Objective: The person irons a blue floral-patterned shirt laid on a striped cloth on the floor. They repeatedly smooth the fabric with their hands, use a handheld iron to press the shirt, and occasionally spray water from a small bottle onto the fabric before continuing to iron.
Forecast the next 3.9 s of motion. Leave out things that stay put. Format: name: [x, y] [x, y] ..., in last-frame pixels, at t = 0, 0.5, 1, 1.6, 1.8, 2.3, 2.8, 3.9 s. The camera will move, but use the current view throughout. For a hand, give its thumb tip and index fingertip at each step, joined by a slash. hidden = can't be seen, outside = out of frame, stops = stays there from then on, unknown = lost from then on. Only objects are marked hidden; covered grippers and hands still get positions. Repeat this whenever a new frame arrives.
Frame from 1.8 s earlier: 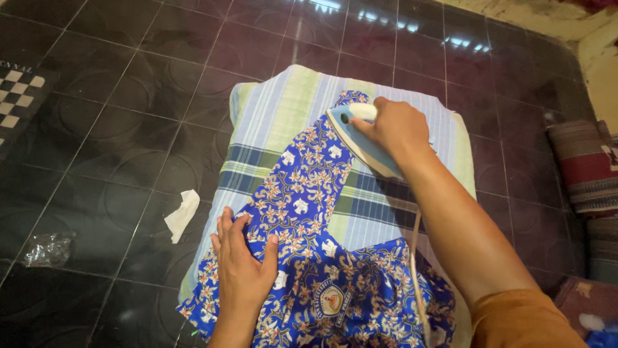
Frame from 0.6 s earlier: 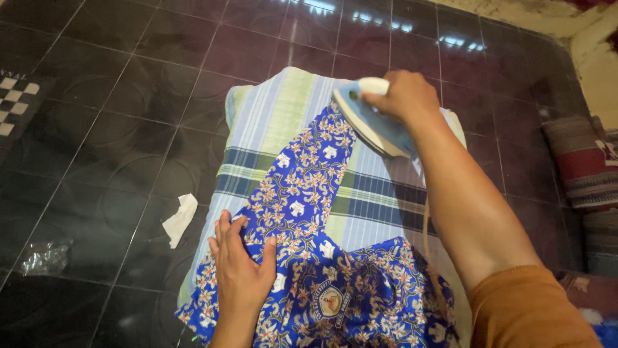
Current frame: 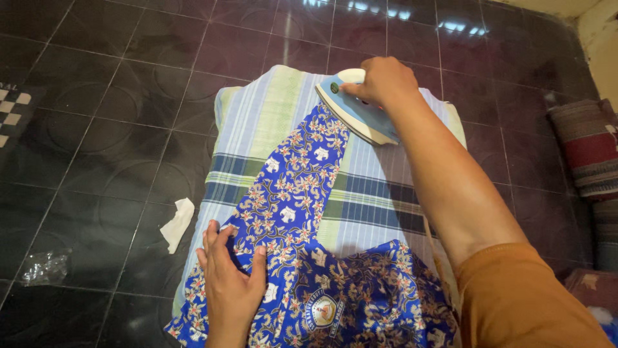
blue and white iron: [359, 106] [357, 100] [375, 114] [486, 130] [485, 140] [481, 134] [490, 134] [490, 134]
blue floral shirt: [307, 271] [307, 271] [307, 271] [307, 271] [307, 271] [313, 271] [319, 273] [310, 285]
left hand: [261, 249]/[228, 228] [263, 249]/[229, 226] [260, 248]/[226, 228] [256, 243]/[220, 221] [247, 242]/[217, 222] [213, 236]/[200, 222] [225, 236]/[208, 226] [188, 249]/[171, 233]
right hand: [342, 91]/[365, 81] [340, 88]/[358, 71] [359, 93]/[380, 88] [498, 124]/[499, 127] [504, 145]/[499, 130] [490, 150]/[484, 137] [407, 236]/[407, 217] [442, 279]/[442, 240]

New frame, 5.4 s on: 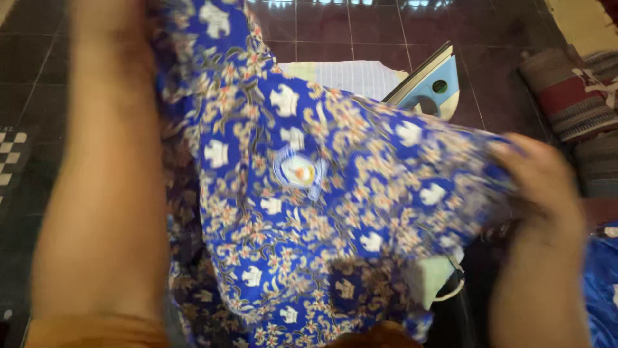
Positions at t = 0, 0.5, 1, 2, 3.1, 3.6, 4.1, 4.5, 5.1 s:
blue and white iron: [430, 89] [430, 89] [430, 89] [430, 89] [430, 89] [430, 89] [430, 89] [430, 89] [409, 79]
blue floral shirt: [314, 193] [298, 209] [293, 214] [300, 222] [308, 218] [306, 222] [309, 218] [305, 219] [312, 229]
left hand: outside [192, 115]/[180, 104] [169, 205]/[170, 204] [184, 239]/[179, 223] [193, 297]/[196, 294] [205, 310]/[214, 307] [184, 257]/[167, 247] [172, 210]/[174, 190] [215, 162]/[198, 153]
right hand: [495, 152]/[491, 158] [436, 173]/[440, 172] [479, 205]/[492, 200] [447, 209]/[429, 201] [449, 240]/[431, 236] [440, 295]/[429, 280] [428, 202]/[431, 190] [361, 163]/[367, 139] [421, 94]/[423, 86]

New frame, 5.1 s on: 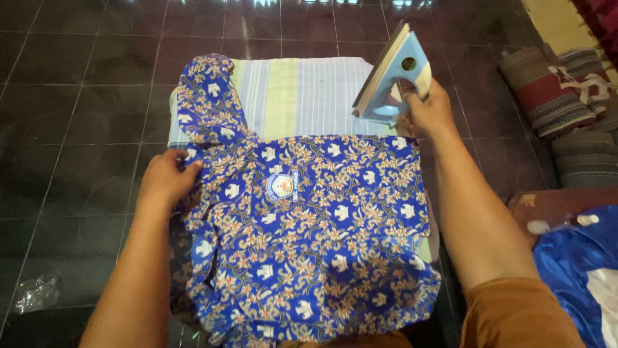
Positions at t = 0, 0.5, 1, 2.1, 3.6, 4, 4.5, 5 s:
blue and white iron: [394, 79] [382, 61] stops
blue floral shirt: [299, 232] [303, 234] [306, 230] [310, 229] [293, 221] [297, 220] stops
left hand: [199, 164]/[181, 155] [190, 157]/[180, 159] [190, 129]/[188, 126] [203, 123]/[191, 127] [166, 167]/[158, 171] [158, 212]/[150, 203] [145, 220]/[143, 208] [221, 194]/[215, 175]
right hand: [408, 94]/[410, 86] [387, 76]/[392, 71] [403, 143]/[405, 133] [403, 140]/[404, 134] [416, 174]/[424, 165] [421, 212]/[436, 187] [424, 211]/[422, 202] [352, 202]/[354, 174]

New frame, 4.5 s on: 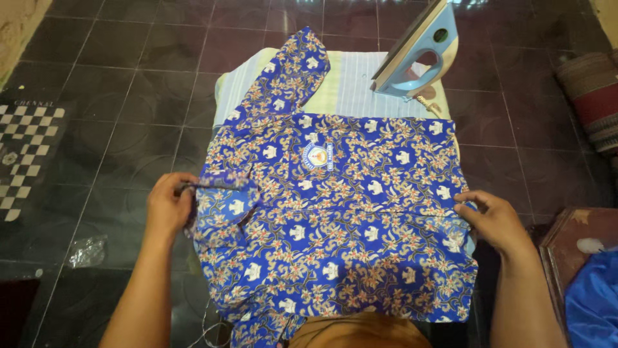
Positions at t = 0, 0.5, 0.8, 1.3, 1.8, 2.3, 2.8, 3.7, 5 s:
left hand: [189, 189]/[189, 178] [261, 170]/[257, 152] [274, 202]/[255, 150] [311, 167]/[307, 127] [289, 124]/[300, 113] [295, 106]/[298, 105] [289, 103]/[289, 102] [338, 169]/[329, 135] [358, 166]/[351, 130]
right hand: [457, 209]/[456, 201] [384, 190]/[388, 164] [397, 182]/[411, 149] [366, 153]/[372, 126] [440, 129]/[435, 124] [444, 122]/[452, 124] [446, 128]/[446, 128] [391, 145]/[402, 121] [470, 211]/[466, 214]

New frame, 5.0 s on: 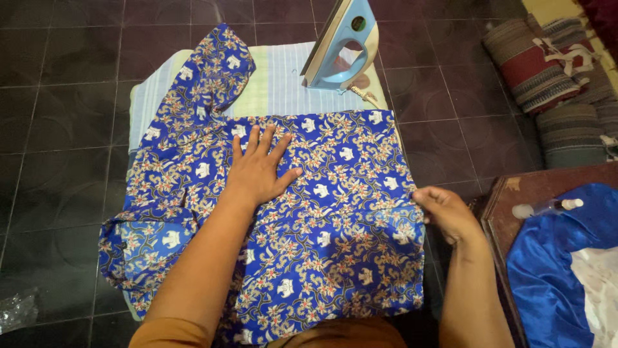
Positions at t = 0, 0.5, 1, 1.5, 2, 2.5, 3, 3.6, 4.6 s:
blue floral shirt: [278, 213] [276, 214] [276, 217] [280, 219] [273, 221] [274, 221] [269, 226] stops
left hand: [299, 171]/[286, 134] [270, 180]/[251, 152] [238, 200]/[233, 179] [133, 223]/[138, 218] [143, 233]/[145, 214] [166, 225]/[164, 220] [250, 250]/[245, 198] [237, 236]/[237, 223] [225, 205]/[185, 168]
right hand: [416, 196]/[414, 198] [415, 203]/[420, 212] [403, 193]/[410, 187] [351, 217]/[352, 183] [349, 216]/[353, 182] [325, 205]/[328, 180] [282, 231]/[270, 179] [280, 234]/[271, 222] [332, 170]/[354, 141]

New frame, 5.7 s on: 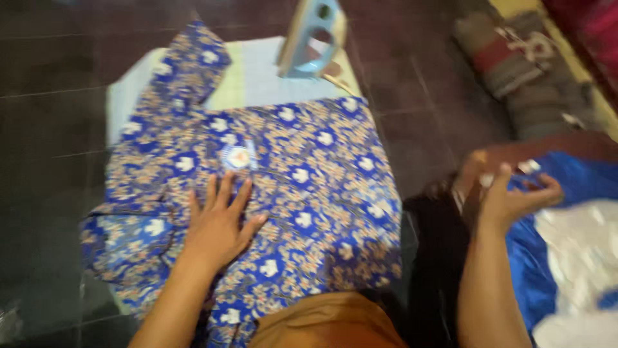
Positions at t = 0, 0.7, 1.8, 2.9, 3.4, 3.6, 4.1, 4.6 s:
small spray bottle: [517, 171] [393, 196] [245, 178] [416, 168] [369, 211] [410, 192] [321, 220] [444, 177]
left hand: [264, 219]/[246, 179] [264, 231]/[243, 195] [272, 261]/[272, 242] [271, 257]/[268, 237] [272, 255]/[270, 238] [271, 255]/[269, 240] [273, 272]/[273, 247] [274, 268]/[274, 248]
right hand: [503, 175]/[538, 178] [408, 199]/[398, 158] [230, 186]/[228, 150] [398, 160]/[416, 141] [356, 219]/[363, 189] [393, 193]/[406, 167] [309, 231]/[311, 198] [426, 174]/[447, 151]

